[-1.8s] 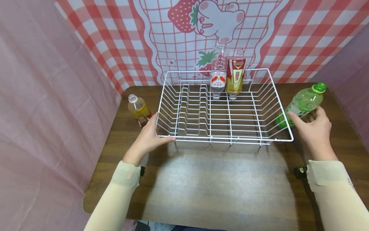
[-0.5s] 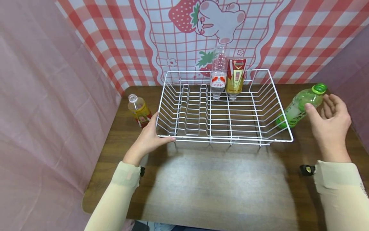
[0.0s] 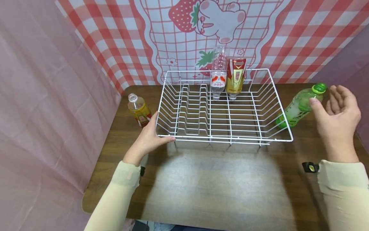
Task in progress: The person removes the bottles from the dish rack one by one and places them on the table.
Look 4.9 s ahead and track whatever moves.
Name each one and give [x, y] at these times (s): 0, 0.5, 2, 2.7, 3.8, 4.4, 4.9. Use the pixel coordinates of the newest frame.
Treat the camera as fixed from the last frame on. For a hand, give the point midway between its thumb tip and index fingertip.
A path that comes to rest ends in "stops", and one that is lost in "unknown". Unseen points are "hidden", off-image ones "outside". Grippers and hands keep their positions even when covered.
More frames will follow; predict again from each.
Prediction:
right hand: [326, 94] [323, 92] [319, 85] [309, 83] [297, 80] [294, 79] [290, 77]

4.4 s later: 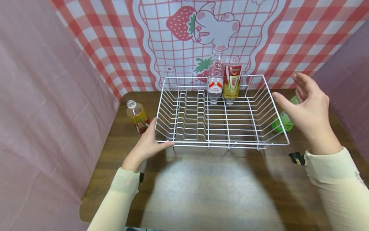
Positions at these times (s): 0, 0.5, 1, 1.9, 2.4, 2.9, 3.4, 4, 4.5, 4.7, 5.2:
right hand: [287, 84] [283, 83] [281, 80] [275, 75] [269, 74] [265, 74] [261, 76] [256, 77] [253, 75] [251, 76] [247, 78]

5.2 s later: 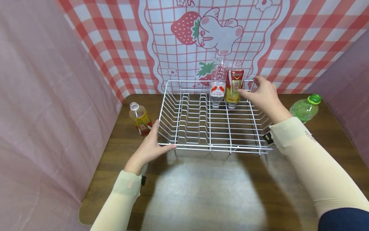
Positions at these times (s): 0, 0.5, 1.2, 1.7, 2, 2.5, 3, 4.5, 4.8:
right hand: [249, 82] [245, 87] [244, 89] [243, 91] [242, 91] [241, 92] [236, 94] stops

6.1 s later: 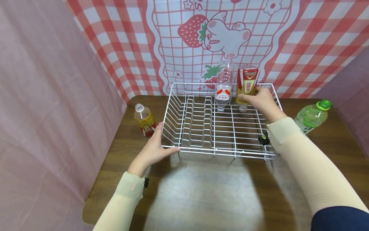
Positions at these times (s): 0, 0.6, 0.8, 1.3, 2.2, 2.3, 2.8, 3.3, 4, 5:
plastic iced tea bottle with red and yellow label: [247, 85] [248, 85] [248, 86] [247, 86] [246, 87] [246, 87] [246, 88] [246, 90] [246, 92] [243, 96]
right hand: [246, 94] [247, 94] [247, 94] [247, 94] [247, 95] [247, 96] [246, 98] [247, 100] [248, 102] [246, 105]

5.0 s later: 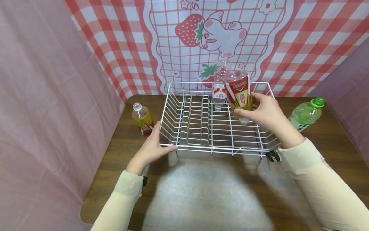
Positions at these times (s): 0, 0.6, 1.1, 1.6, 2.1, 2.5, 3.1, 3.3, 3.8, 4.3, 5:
plastic iced tea bottle with red and yellow label: [239, 94] [237, 97] [236, 101] [235, 103] [234, 106] [233, 108] [231, 111] [230, 111] [230, 112] [230, 115] [228, 117]
right hand: [243, 104] [242, 108] [241, 111] [241, 113] [240, 116] [240, 118] [239, 120] [238, 121] [239, 122] stops

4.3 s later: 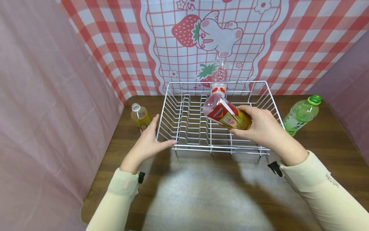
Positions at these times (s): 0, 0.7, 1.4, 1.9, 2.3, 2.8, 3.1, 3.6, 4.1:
plastic iced tea bottle with red and yellow label: [227, 114] [225, 116] [224, 119] [223, 120] [222, 122] [220, 123] [220, 124] [219, 125] [218, 126]
left hand: [170, 126] [174, 123] [176, 122] [178, 121] [181, 121] [185, 122] [188, 121] [193, 121] [196, 121]
right hand: [236, 121] [234, 123] [233, 125] [233, 126] [232, 127] stops

